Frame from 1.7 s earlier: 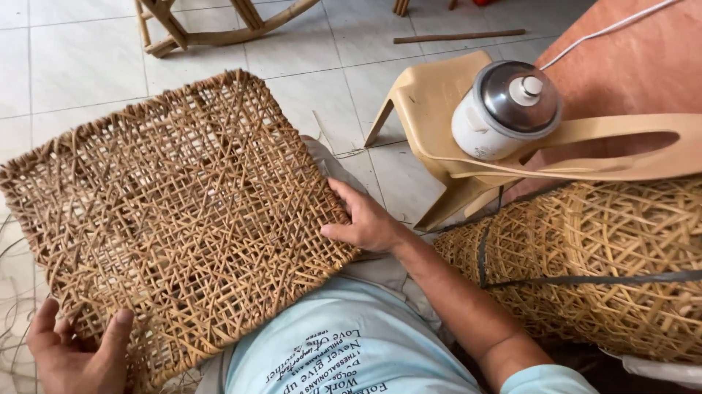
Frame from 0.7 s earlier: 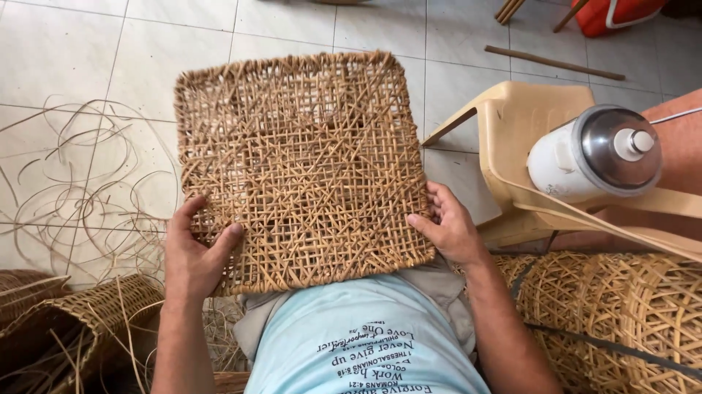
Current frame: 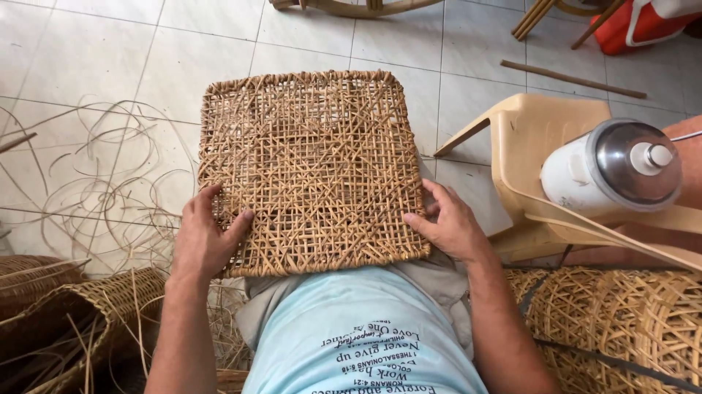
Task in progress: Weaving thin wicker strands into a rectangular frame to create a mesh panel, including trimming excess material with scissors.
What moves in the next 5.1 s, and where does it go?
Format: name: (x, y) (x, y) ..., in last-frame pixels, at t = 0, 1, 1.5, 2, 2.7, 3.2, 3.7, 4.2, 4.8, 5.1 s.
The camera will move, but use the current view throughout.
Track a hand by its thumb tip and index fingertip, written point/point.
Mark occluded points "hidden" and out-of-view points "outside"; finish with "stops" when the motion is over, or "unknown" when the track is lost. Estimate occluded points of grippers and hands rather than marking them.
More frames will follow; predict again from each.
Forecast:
long thin wicker strand: hidden hidden hidden hidden hidden (141, 315) (230, 291) (245, 295) (395, 221) (358, 212)
left hand: (253, 214)/(219, 189) (193, 215)/(167, 194) outside outside outside (346, 302)/(341, 298) (358, 290)/(361, 287) (348, 378)/(340, 340) (150, 289)/(141, 277) (297, 271)/(318, 270)
right hand: (407, 221)/(427, 179) (355, 227)/(354, 182) (356, 222)/(356, 181) (354, 219)/(354, 178) (357, 225)/(357, 182) (359, 223)/(356, 182) (350, 279)/(332, 255) (390, 260)/(381, 265) outside (530, 181)/(515, 148)

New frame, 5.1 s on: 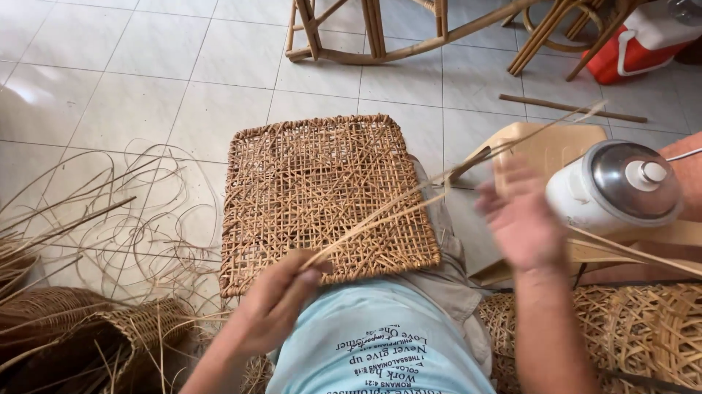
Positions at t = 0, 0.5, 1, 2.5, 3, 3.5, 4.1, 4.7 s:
long thin wicker strand: (367, 222) (305, 227) (249, 212) (320, 245) (326, 263) (336, 260) (341, 279) (372, 284)
red-handled scissors: hidden hidden hidden hidden hidden hidden (361, 296) (372, 320)
left hand: (315, 274)/(334, 275) (175, 148)/(189, 154) (58, 162)/(61, 168) (299, 272)/(304, 253) (302, 285)/(307, 274) (320, 289)/(327, 287) (336, 300)/(345, 292) (356, 305)/(367, 286)
right hand: (519, 189)/(503, 163) (383, 271)/(370, 284) (462, 254)/(447, 261) unknown

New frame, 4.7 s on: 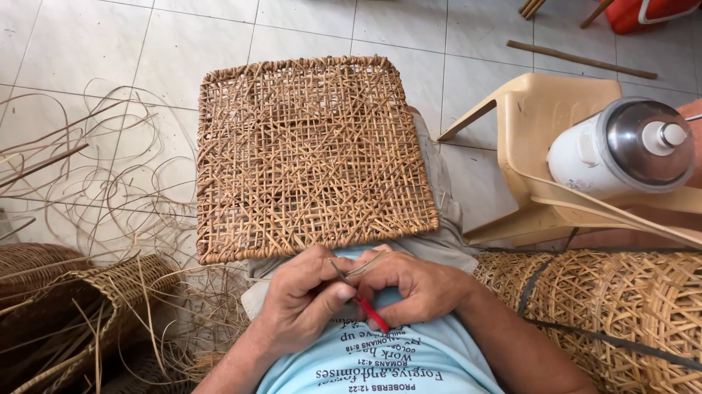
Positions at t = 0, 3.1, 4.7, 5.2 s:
long thin wicker strand: (364, 266) hidden outside (401, 140)
left hand: (345, 291)/(358, 267) (230, 261)/(232, 239) outside (281, 126)/(309, 50)
right hand: (368, 326)/(367, 317) (659, 356)/(647, 317) unknown

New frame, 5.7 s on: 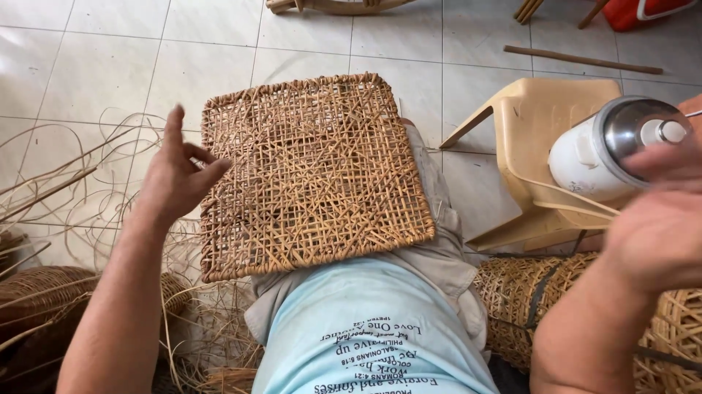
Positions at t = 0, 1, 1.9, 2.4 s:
long thin wicker strand: (405, 164) (429, 179) (433, 164) (424, 166)
left hand: (228, 164)/(175, 107) (218, 240)/(183, 213) (231, 237)/(194, 210) (237, 235)/(196, 206)
right hand: outside/(668, 154) (411, 157)/(405, 155) (410, 163)/(402, 164) (408, 173)/(401, 170)

